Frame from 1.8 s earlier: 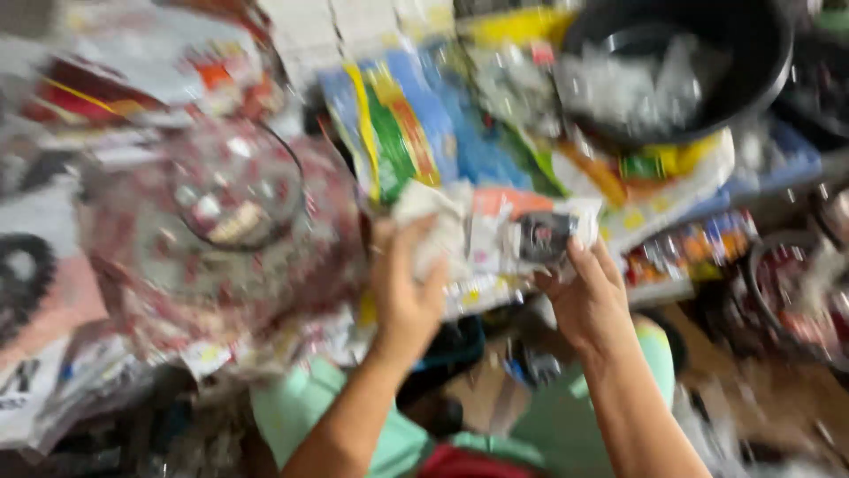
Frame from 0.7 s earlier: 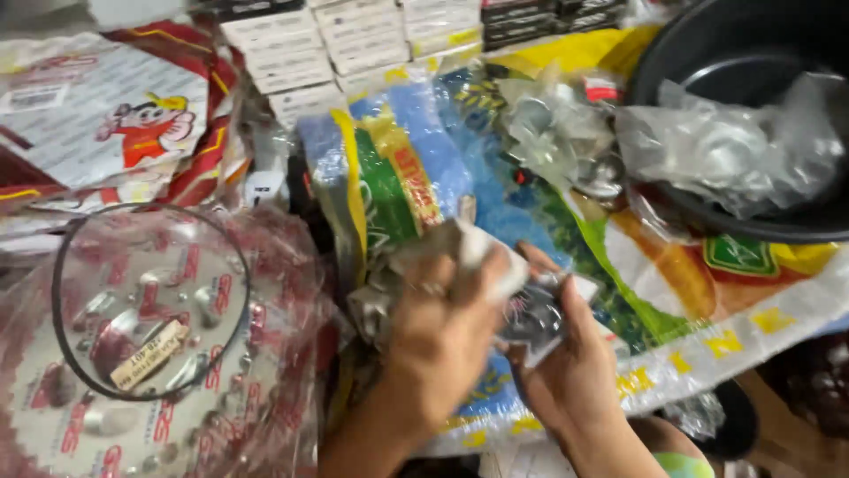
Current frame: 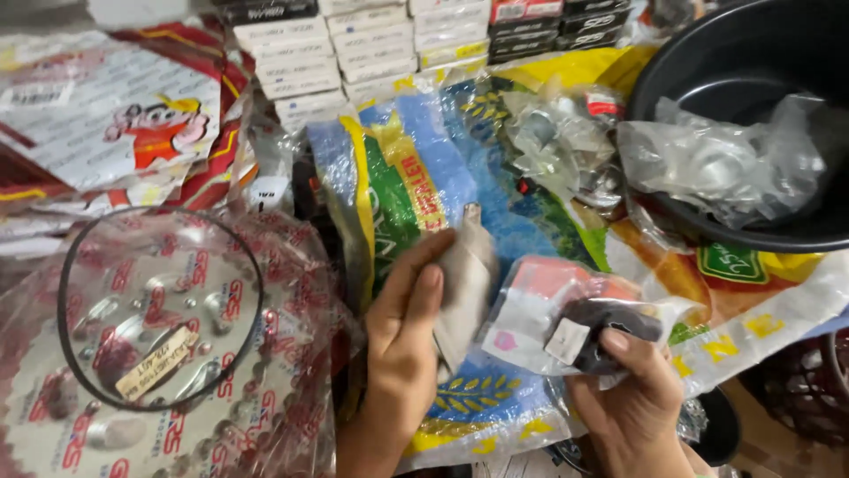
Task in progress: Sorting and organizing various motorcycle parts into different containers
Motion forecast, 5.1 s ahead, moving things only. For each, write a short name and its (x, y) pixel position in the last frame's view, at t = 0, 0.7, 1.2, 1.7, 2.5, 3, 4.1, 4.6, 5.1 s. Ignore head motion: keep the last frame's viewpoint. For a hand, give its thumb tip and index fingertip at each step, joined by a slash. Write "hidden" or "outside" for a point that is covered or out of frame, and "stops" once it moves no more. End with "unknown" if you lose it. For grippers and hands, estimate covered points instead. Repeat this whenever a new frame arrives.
off-white cloth rag: (463, 292) (460, 319) (467, 297) (480, 300) (475, 302) (473, 304) (469, 273) (446, 306) (485, 298)
orange-and-white packet with black part: (577, 319) (557, 290) (516, 271) (536, 314) (722, 133) stops
red-label bag with copper-toned round part: (657, 226) (657, 226) (657, 226) (657, 226) (657, 226) (657, 226) (527, 249) (534, 306) (542, 281)
large black plastic basin: (749, 122) (749, 122) (749, 122) (749, 122) (749, 122) (800, 136) (753, 157) stops
left hand: (439, 278)/(454, 242) (569, 397)/(604, 353) (508, 362)/(533, 317) (479, 340)/(501, 298) (470, 321)/(486, 285) (479, 327)/(495, 288) (509, 326)/(485, 255) (451, 281)/(444, 233) (511, 333)/(530, 298)
right hand: (613, 344)/(605, 302) (630, 308)/(570, 296) (567, 326)/(550, 339) (536, 325)/(518, 320) (765, 256)/(777, 240) (761, 268)/(769, 233) (548, 281)/(525, 274) (585, 304)/(561, 300) (611, 306)/(545, 299)

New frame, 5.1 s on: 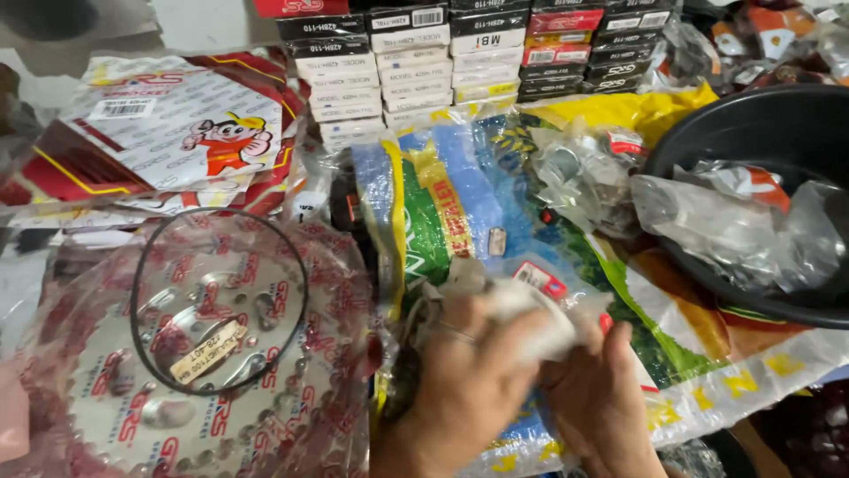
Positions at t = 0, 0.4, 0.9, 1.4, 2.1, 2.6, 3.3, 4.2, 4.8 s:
off-white cloth rag: (511, 312) (484, 295) (485, 288) (485, 304) (486, 321) (492, 315) (477, 296) (474, 315) (461, 306)
red-label bag with copper-toned round part: (560, 303) (544, 329) (544, 330) (529, 344) (637, 282) (704, 168) hidden hidden hidden
red-label barcode bag with metal part: (618, 158) (618, 158) (618, 158) (618, 158) (618, 158) (618, 158) (568, 170) (486, 261) (486, 261)
left hand: (532, 346)/(553, 313) (513, 314)/(527, 299) (502, 311)/(502, 269) (497, 311)/(501, 272) (500, 323)/(504, 288) (509, 328)/(519, 291) (506, 326)/(509, 294) (483, 322)/(479, 279) (480, 312)/(476, 273)
right hand: (624, 328)/(562, 318) (588, 311)/(527, 289) (595, 317)/(534, 324) (558, 322)/(508, 322) (725, 275)/(670, 285) (605, 268)/(588, 255) (545, 128)/(596, 125) (577, 239)/(577, 227) (604, 232)/(582, 204)

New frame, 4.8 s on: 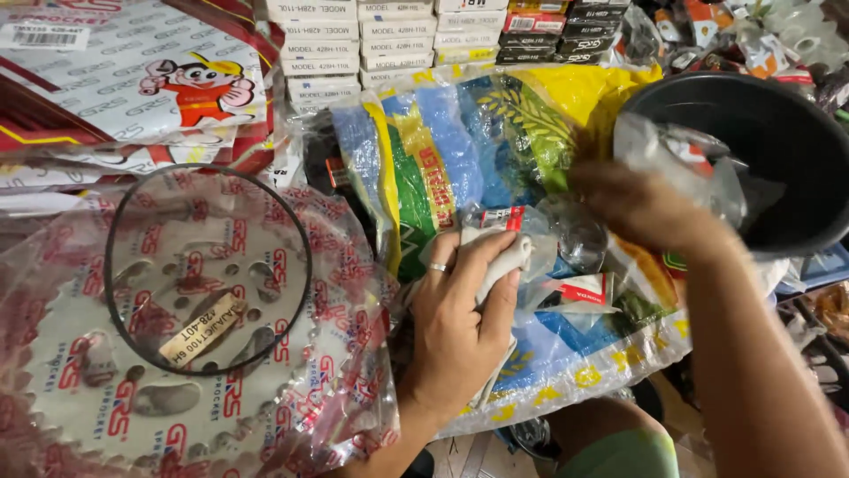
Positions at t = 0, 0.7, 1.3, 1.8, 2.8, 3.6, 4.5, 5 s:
off-white cloth rag: (497, 268) (517, 271) (555, 275) (514, 285) (512, 319) (513, 300) (535, 296) (516, 284)
Otaka bag with silver ring connector: (573, 239) (593, 260) (634, 226) (550, 257) (598, 256) (593, 221) (634, 225) (583, 255)
left hand: (516, 275)/(516, 235) (536, 283)/(539, 244) (569, 314)/(599, 282) (519, 276)/(534, 235) (513, 274)/(511, 240) (534, 298)/(525, 250) (574, 337)/(599, 303) (537, 291)/(536, 250)
right hand: (598, 205)/(577, 178) (561, 299)/(574, 240) (596, 242)/(584, 228) (521, 309)/(541, 265) (625, 250)/(576, 241) (521, 287)/(528, 221) (647, 249)/(595, 234) (600, 261)/(554, 233)

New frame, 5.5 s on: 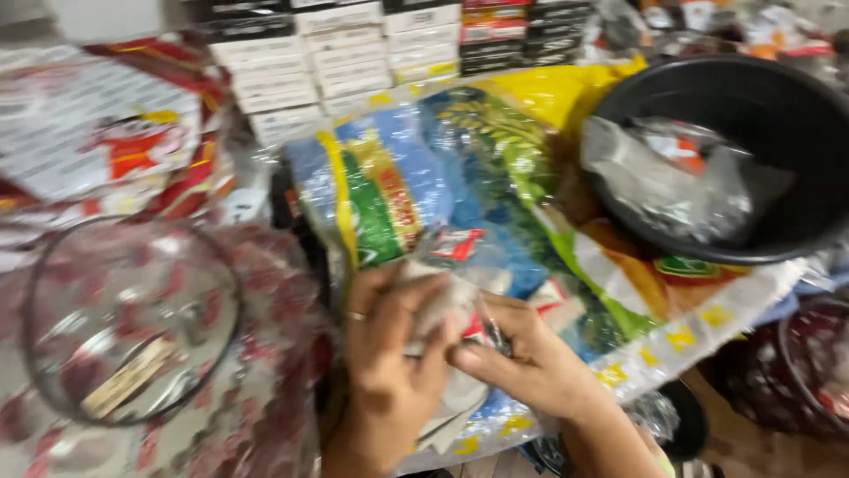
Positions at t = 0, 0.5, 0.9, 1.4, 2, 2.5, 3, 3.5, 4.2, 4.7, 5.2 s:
off-white cloth rag: (444, 345) (436, 361) (433, 355) (427, 355) (434, 317) (446, 305) (421, 359) (438, 303) (413, 321) (459, 318) (430, 329)
Otaka bag with silver ring connector: (475, 325) (743, 179) (728, 180) stops
red-label barcode bag with metal part: (458, 248) (458, 248) (458, 248) (470, 272) (457, 293) (456, 290) (474, 304) (453, 263) (449, 297) (439, 269) (576, 252)
left hand: (457, 318)/(443, 279) (438, 305)/(424, 276) (410, 310)/(413, 277) (419, 310)/(414, 282) (459, 314)/(455, 283) (478, 318)/(479, 291) (418, 278)/(427, 267) (442, 324)/(460, 286) (419, 288)/(409, 246) (485, 332)/(498, 301) (434, 317)/(431, 277)
right hand: (457, 358)/(443, 332) (778, 197)/(773, 170) (508, 264)/(506, 217) (480, 297)/(481, 240) (464, 346)/(466, 242) (462, 344)/(459, 254) (483, 326)/(492, 241) (499, 285)/(465, 266) (503, 293)/(473, 264) (519, 269)/(490, 274) (612, 233)/(590, 221)

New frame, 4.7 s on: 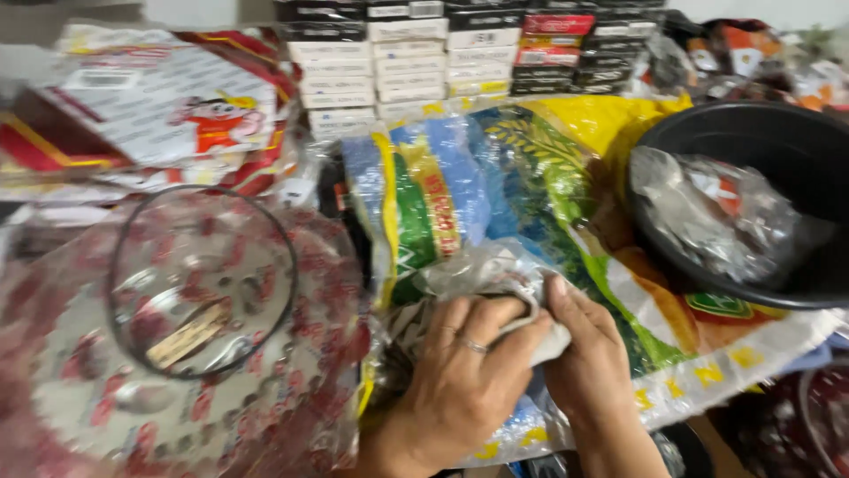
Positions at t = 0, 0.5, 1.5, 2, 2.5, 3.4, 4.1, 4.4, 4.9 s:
off-white cloth rag: (511, 325) (478, 334) (479, 331) (479, 341) (476, 319) (480, 323) (484, 325) (509, 321) (515, 321)
red-label barcode bag with metal part: (497, 276) (587, 276) (737, 218) stops
flat clear packet with red Honda label: (585, 329) (585, 329) (594, 256) (576, 268) stops
clear bag with silver metal flange: (527, 306) (527, 306) (527, 306) (505, 280) (530, 286) (539, 338) (499, 284) (501, 272) (511, 279)
left hand: (534, 341)/(552, 312) (481, 324)/(483, 285) (491, 328)/(495, 283) (480, 332)/(490, 293) (495, 316)/(482, 273) (502, 303)/(499, 263) (506, 308)/(490, 281) (532, 337)/(550, 316) (521, 335)/(540, 295)
right hand: (562, 288)/(532, 290) (656, 261)/(633, 248) (632, 266)/(631, 267) (492, 339)/(489, 269) (568, 296)/(541, 285) (574, 322)/(547, 314) (546, 352)/(527, 276) (590, 294)/(533, 290) (571, 296)/(521, 295)

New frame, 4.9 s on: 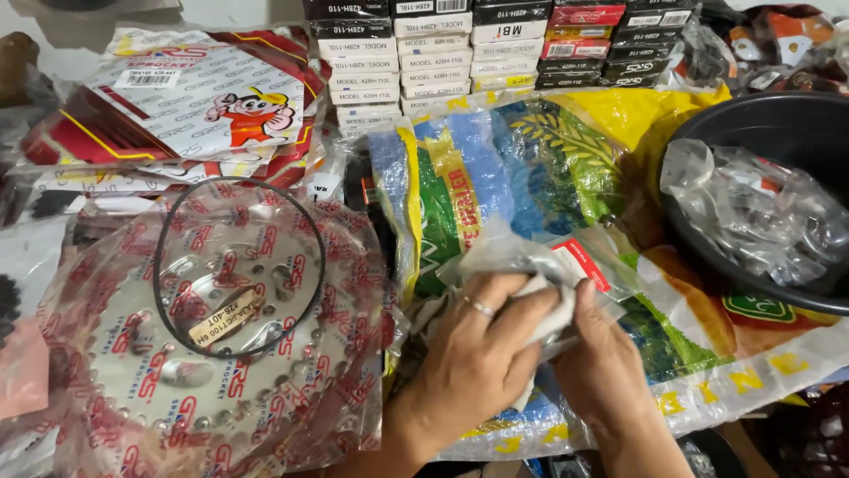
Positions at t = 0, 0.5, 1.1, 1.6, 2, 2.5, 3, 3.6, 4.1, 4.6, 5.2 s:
off-white cloth rag: (533, 312) (501, 309) (509, 338) (514, 343) (454, 362) (359, 394) (456, 402) (514, 394) (500, 310) (516, 327) (481, 406)
clear bag with silver metal flange: (531, 272) (574, 291) (618, 291) (809, 227) stops
frosted bag with round silver part: hidden hidden hidden (562, 312) (496, 294) (498, 310) (508, 295) (602, 266) (523, 309) (507, 289) (527, 307)
left hand: (540, 327)/(560, 287) (501, 284)/(500, 251) (504, 330)/(511, 287) (507, 356)/(504, 303) unknown
right hand: (592, 290)/(541, 289) (645, 276)/(599, 302) (621, 273)/(598, 298) (734, 249)/(729, 213) (488, 332)/(488, 273) (543, 291)/(539, 246) (489, 317)/(501, 285) (618, 264)/(620, 257) (532, 315)/(506, 268) (529, 309)/(505, 276) (559, 290)/(534, 262)

